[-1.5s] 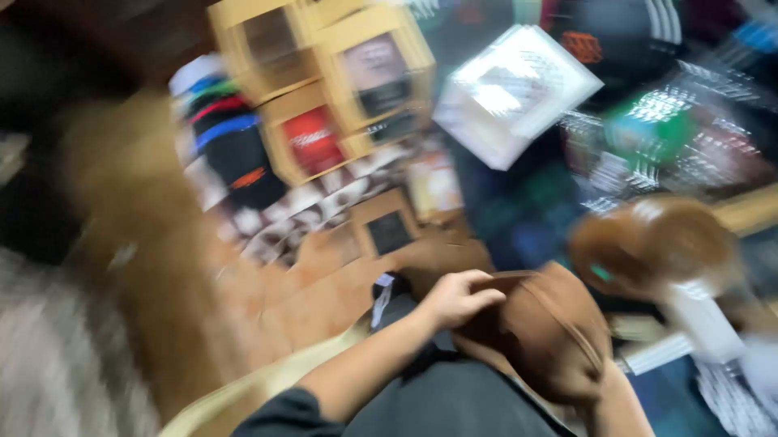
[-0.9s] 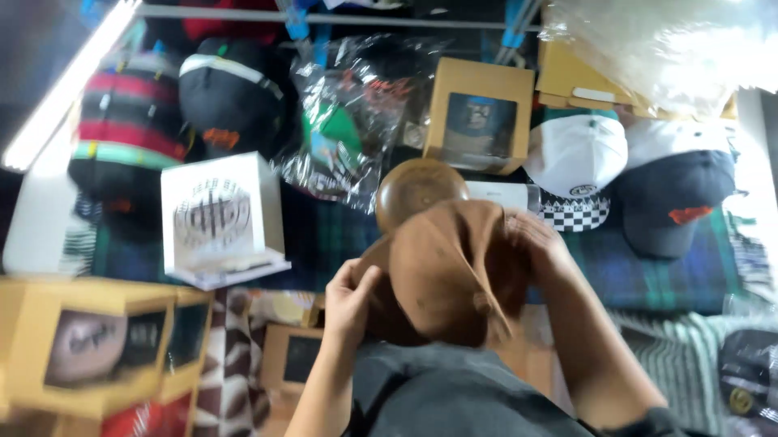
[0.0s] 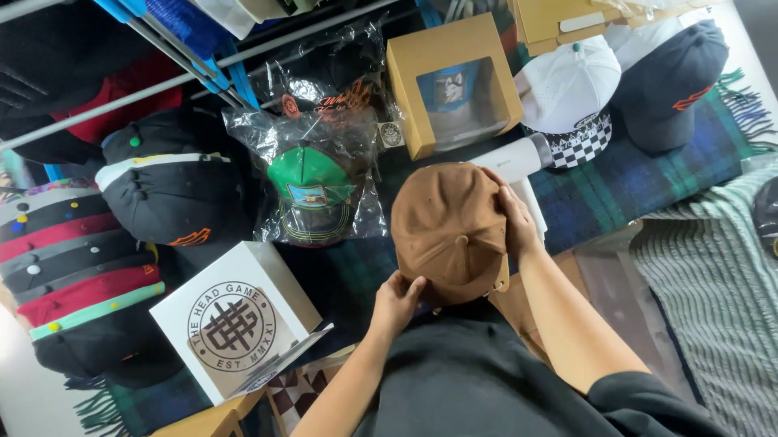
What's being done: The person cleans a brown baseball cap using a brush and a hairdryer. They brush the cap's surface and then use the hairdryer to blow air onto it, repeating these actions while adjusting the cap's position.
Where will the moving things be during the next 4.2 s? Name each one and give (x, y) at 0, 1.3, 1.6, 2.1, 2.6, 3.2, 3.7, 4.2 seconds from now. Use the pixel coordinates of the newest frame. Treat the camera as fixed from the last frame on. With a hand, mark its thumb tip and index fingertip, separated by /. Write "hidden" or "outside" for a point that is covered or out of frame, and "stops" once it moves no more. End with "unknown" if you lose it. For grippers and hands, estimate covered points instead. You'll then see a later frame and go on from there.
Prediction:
wooden brush: hidden (507, 229) (503, 232) (550, 281) (512, 245) (510, 214) (434, 293) (572, 285)
left hand: (423, 276)/(417, 282) (452, 301)/(448, 299) (395, 267)/(383, 256) (504, 215)/(504, 188) (500, 209)/(495, 180) (490, 203)/(475, 172) (487, 201)/(473, 169) (488, 195)/(473, 170)
right hand: (503, 179)/(484, 166) (511, 255)/(497, 244) (503, 276)/(499, 261) (545, 312)/(556, 286) (508, 281)/(520, 253) (507, 241)/(517, 216) (441, 304)/(439, 301) (556, 322)/(568, 291)

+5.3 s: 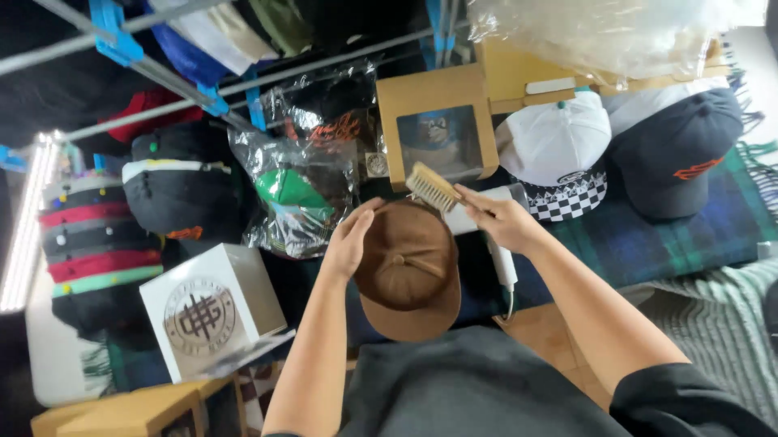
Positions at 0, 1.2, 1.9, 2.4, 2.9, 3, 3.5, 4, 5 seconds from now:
brown baseball cap: (407, 267) (402, 274) (412, 273) (405, 270) (414, 275) (417, 276) (412, 271) (412, 266) (423, 268)
wooden brush: (442, 191) (320, 218) (394, 218) (371, 202) (360, 212) (393, 239) (342, 250) (341, 269) (416, 237)
left hand: (374, 205)/(386, 194) (355, 262)/(312, 203) (358, 242)/(377, 219) (343, 221)/(352, 199) (347, 239)/(358, 234) (363, 262)/(372, 256) (343, 277)/(340, 248) (342, 303)/(334, 274) (406, 275)/(404, 257)
right hand: (469, 204)/(460, 186) (405, 247)/(399, 222) (416, 233)/(426, 214) (412, 233)/(412, 204) (424, 227)/(425, 203) (436, 222)/(432, 203) (436, 224)/(426, 209) (437, 221)/(428, 206) (442, 245)/(448, 209)

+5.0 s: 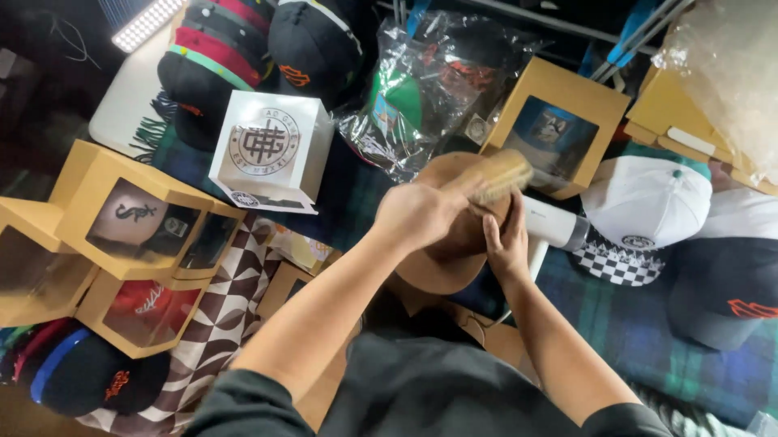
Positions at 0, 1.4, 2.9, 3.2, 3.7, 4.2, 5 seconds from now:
brown baseball cap: (452, 233) (445, 216) stops
wooden brush: (489, 180) (382, 215) (391, 199) (383, 274) (396, 188) (403, 214) (413, 172)
left hand: (459, 204)/(465, 192) (392, 248)/(384, 221) (389, 222)/(386, 202) (383, 306)/(376, 281) (397, 212)/(389, 194) (400, 249)/(391, 227) (391, 203)/(387, 179)
right hand: (490, 216)/(515, 191) (458, 175)/(456, 153) (464, 178)/(460, 155) (463, 180)/(460, 156) (464, 178)/(460, 156) (463, 179)/(464, 157) (545, 292)/(550, 277)

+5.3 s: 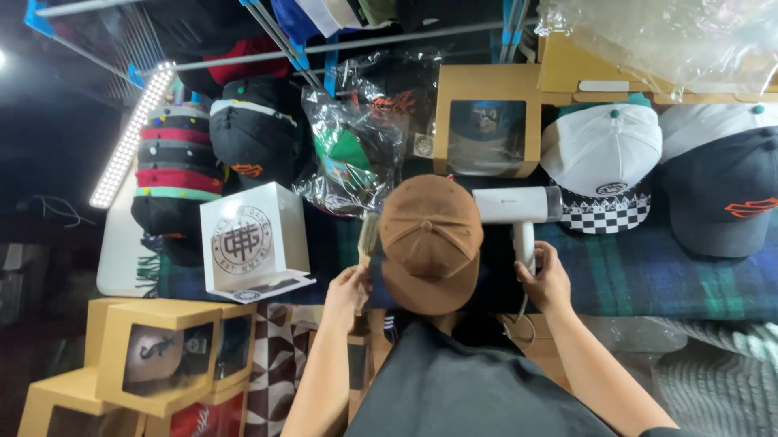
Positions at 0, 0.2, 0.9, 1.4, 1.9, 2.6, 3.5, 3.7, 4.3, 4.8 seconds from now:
brown baseball cap: (429, 243) (429, 243) (429, 243) (431, 241) (428, 250) (428, 249) (430, 246) (430, 248) (418, 222) (410, 260)
white hairdryer: (518, 208) (518, 211) (485, 235) (528, 239) (510, 218) (459, 145) (519, 192) (470, 164) (355, 179) (364, 182)
left hand: (364, 267)/(367, 267) (365, 270)/(366, 273) (366, 240)/(362, 246) (435, 230)/(426, 200) (438, 236)/(427, 199) (444, 249)/(410, 192) (445, 252)/(411, 191) (436, 250)/(404, 193) (401, 221)/(379, 183) (380, 227)/(363, 190)
right hand: (516, 264)/(535, 246) (512, 261)/(533, 247) (504, 307)/(538, 276) (524, 295)/(554, 269) (519, 284)/(534, 246) (508, 201)/(502, 152) (529, 256)/(555, 213) (499, 230)/(509, 182) (392, 276)/(385, 221) (439, 220)/(444, 184)

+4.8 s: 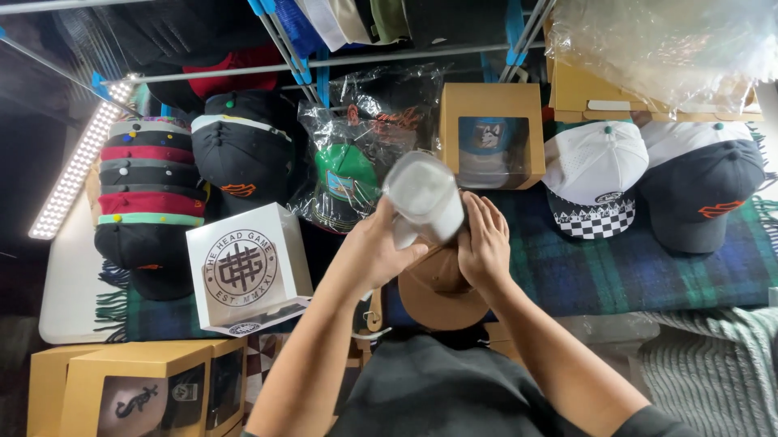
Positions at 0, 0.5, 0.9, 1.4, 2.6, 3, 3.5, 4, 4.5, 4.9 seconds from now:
brown baseball cap: (442, 277) (435, 257) (431, 255) (434, 254) (436, 258) (435, 256) (438, 257) (445, 263) stops
white hairdryer: (423, 200) (408, 145) (399, 160) (376, 187) (358, 243) (367, 202) (367, 218) (389, 233) (438, 175) (401, 174)
left hand: (427, 245)/(400, 208) (394, 185)/(386, 163) (377, 184)/(379, 174) (357, 220)/(358, 209) (359, 278)/(357, 269) (363, 242)/(362, 230) (358, 261)/(356, 243) (379, 278)/(369, 259) (416, 229)/(404, 183) (401, 224)/(378, 197)
right hand: (464, 234)/(467, 198) (466, 231)/(466, 200) (469, 230)/(463, 201) (470, 229)/(463, 200) (470, 230)/(464, 203) (470, 229)/(464, 202) (468, 230)/(463, 202) (481, 229)/(471, 206) (484, 232)/(481, 201) (475, 233)/(469, 202)

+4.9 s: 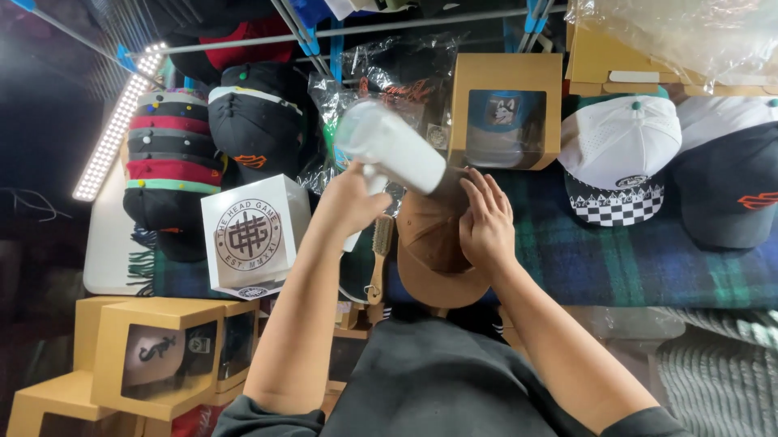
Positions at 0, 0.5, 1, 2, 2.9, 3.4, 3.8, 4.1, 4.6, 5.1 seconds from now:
brown baseball cap: (438, 245) (445, 239) (440, 241) (428, 236) (455, 236) (449, 235) (452, 234) (449, 235) (458, 234) (464, 233)
white hairdryer: (391, 149) (361, 263) (366, 261) (388, 295) (527, 301) (513, 317) (483, 320) (511, 297) (530, 280) (542, 257)
left hand: (387, 200)/(369, 173) (378, 297)/(371, 291) (393, 295)/(385, 287) (383, 328)/(367, 299) (485, 325)/(487, 288) (451, 271)/(491, 217) (477, 212)/(480, 180) (477, 190)/(473, 169) (481, 185)/(471, 170) (482, 184)/(474, 165)
right hand: (469, 214)/(463, 181) (469, 217)/(443, 201) (439, 201)/(436, 177) (462, 212)/(447, 215) (489, 338)/(506, 311) (485, 329)/(486, 336) (459, 329)/(455, 337) (482, 302)/(486, 306) (496, 296)/(499, 296) (520, 276)/(515, 277)

